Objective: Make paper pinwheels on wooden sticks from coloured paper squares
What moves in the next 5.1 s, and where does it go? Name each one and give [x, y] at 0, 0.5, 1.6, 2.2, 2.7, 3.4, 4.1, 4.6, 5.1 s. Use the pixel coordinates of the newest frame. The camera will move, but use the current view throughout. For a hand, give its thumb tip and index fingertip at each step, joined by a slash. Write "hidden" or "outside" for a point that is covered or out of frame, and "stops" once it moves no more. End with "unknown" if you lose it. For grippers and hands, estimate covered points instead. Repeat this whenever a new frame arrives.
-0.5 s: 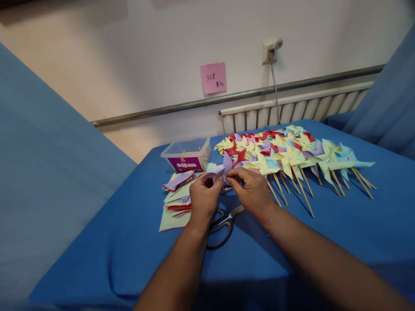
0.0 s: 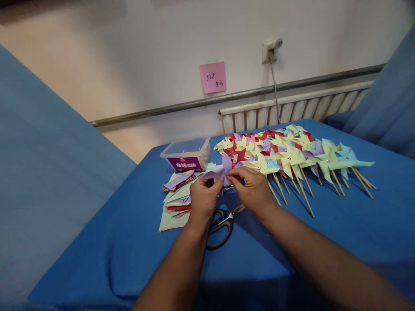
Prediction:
purple paper pinwheel head: [224, 170] [223, 170] [223, 172] [224, 171] [226, 170] [228, 174] [227, 175] [233, 168] [224, 166]
right hand: [230, 177]/[227, 178] [230, 177]/[227, 178] [229, 177]/[226, 178] [229, 178]/[226, 179] [228, 178]/[229, 173] [227, 178]/[229, 176] [226, 178]/[227, 177] [234, 169]/[234, 168] [231, 173]/[228, 173]

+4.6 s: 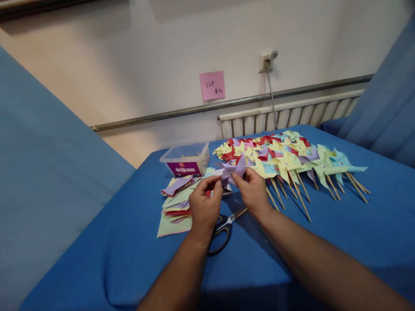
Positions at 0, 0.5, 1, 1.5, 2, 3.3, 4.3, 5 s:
purple paper pinwheel head: [232, 173] [223, 171] [216, 171] [216, 177] [222, 181] [172, 177] [211, 176] [215, 176]
wooden stick: hidden hidden hidden hidden hidden hidden [224, 185] [229, 200]
left hand: [220, 182]/[220, 177] [227, 187]/[226, 177] [223, 182]/[222, 179] [220, 180]/[219, 179] [227, 186]/[226, 183] [175, 178]/[172, 178] [216, 181]/[215, 181] [219, 180]/[217, 182]
right hand: [233, 174]/[233, 173] [230, 178]/[227, 178] [219, 192]/[216, 176] [227, 183]/[224, 177] [226, 181]/[230, 179] unknown

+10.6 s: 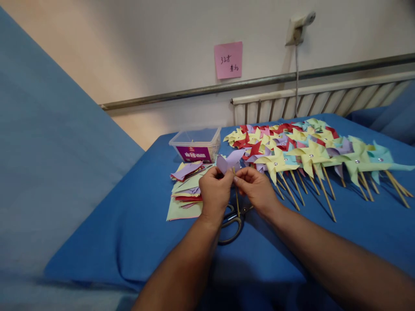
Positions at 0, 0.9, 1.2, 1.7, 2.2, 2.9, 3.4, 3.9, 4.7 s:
purple paper pinwheel head: [231, 163] [231, 163] [231, 163] [233, 161] [233, 161] [233, 162] [236, 161] [235, 162] [241, 168]
wooden stick: [237, 194] [236, 193] [236, 194] [233, 195] [233, 195] [232, 195] [236, 193] [237, 193] [241, 200]
left hand: [232, 169]/[231, 173] [232, 169]/[231, 173] [231, 170]/[230, 175] [232, 170]/[231, 175] [232, 171]/[231, 175] [232, 171]/[232, 175] [238, 171]/[234, 171] [239, 170]/[235, 169] [248, 174]/[242, 167]
right hand: [229, 178]/[237, 179] [231, 176]/[238, 180] [231, 176]/[237, 180] [231, 176]/[235, 179] [231, 176]/[236, 180] [230, 177]/[236, 180] [233, 176]/[239, 180] [236, 175]/[238, 180] [240, 167]/[241, 167]

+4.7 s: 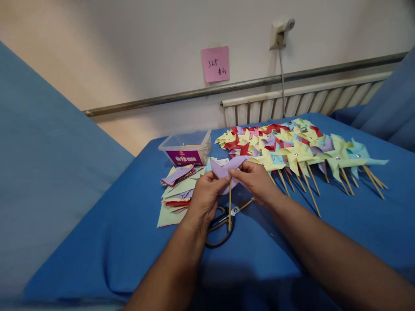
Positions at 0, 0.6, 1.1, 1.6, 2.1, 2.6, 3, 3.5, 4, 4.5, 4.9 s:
wooden stick: [230, 204] [228, 206] [228, 206] [228, 205] [232, 206] [240, 205] [239, 206] [237, 207] [235, 207] [233, 208] [231, 207]
left hand: [236, 177]/[230, 170] [233, 177]/[227, 171] [231, 176]/[226, 171] [231, 177]/[226, 171] [233, 178]/[227, 170] [232, 177]/[226, 171] [232, 178]/[225, 171] [230, 174]/[224, 171] [229, 175]/[221, 170] stops
right hand: [228, 171]/[230, 171] [227, 173]/[230, 176] [228, 173]/[229, 174] [227, 174]/[226, 173] [228, 173]/[230, 173] [228, 174]/[226, 170] [227, 175]/[225, 170] [226, 176]/[226, 174] [225, 179]/[222, 169] stops

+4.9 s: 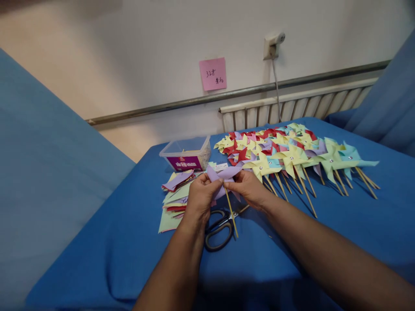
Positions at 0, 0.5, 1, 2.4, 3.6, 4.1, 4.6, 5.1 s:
purple paper pinwheel head: [223, 180] [224, 178] [224, 178] [210, 170] [210, 168] [212, 173] [226, 182] [228, 183]
wooden stick: [231, 211] [233, 208] [233, 208] [226, 197] [225, 195] [218, 204] [225, 217] [223, 220]
small metal thumbtack: hidden hidden hidden hidden [209, 168] [218, 175] [227, 182] [228, 182]
left hand: [227, 179]/[220, 175] [226, 178]/[221, 175] [228, 180]/[221, 174] [217, 175]/[210, 170] [209, 169]/[205, 171] [213, 173]/[209, 173] [227, 180]/[224, 177] [228, 182]/[227, 178]
right hand: [222, 184]/[220, 174] [224, 181]/[223, 176] [224, 180]/[224, 175] [224, 178]/[224, 182] [218, 186]/[220, 192] [220, 185]/[220, 189] [229, 175]/[232, 180] [233, 170]/[230, 174]

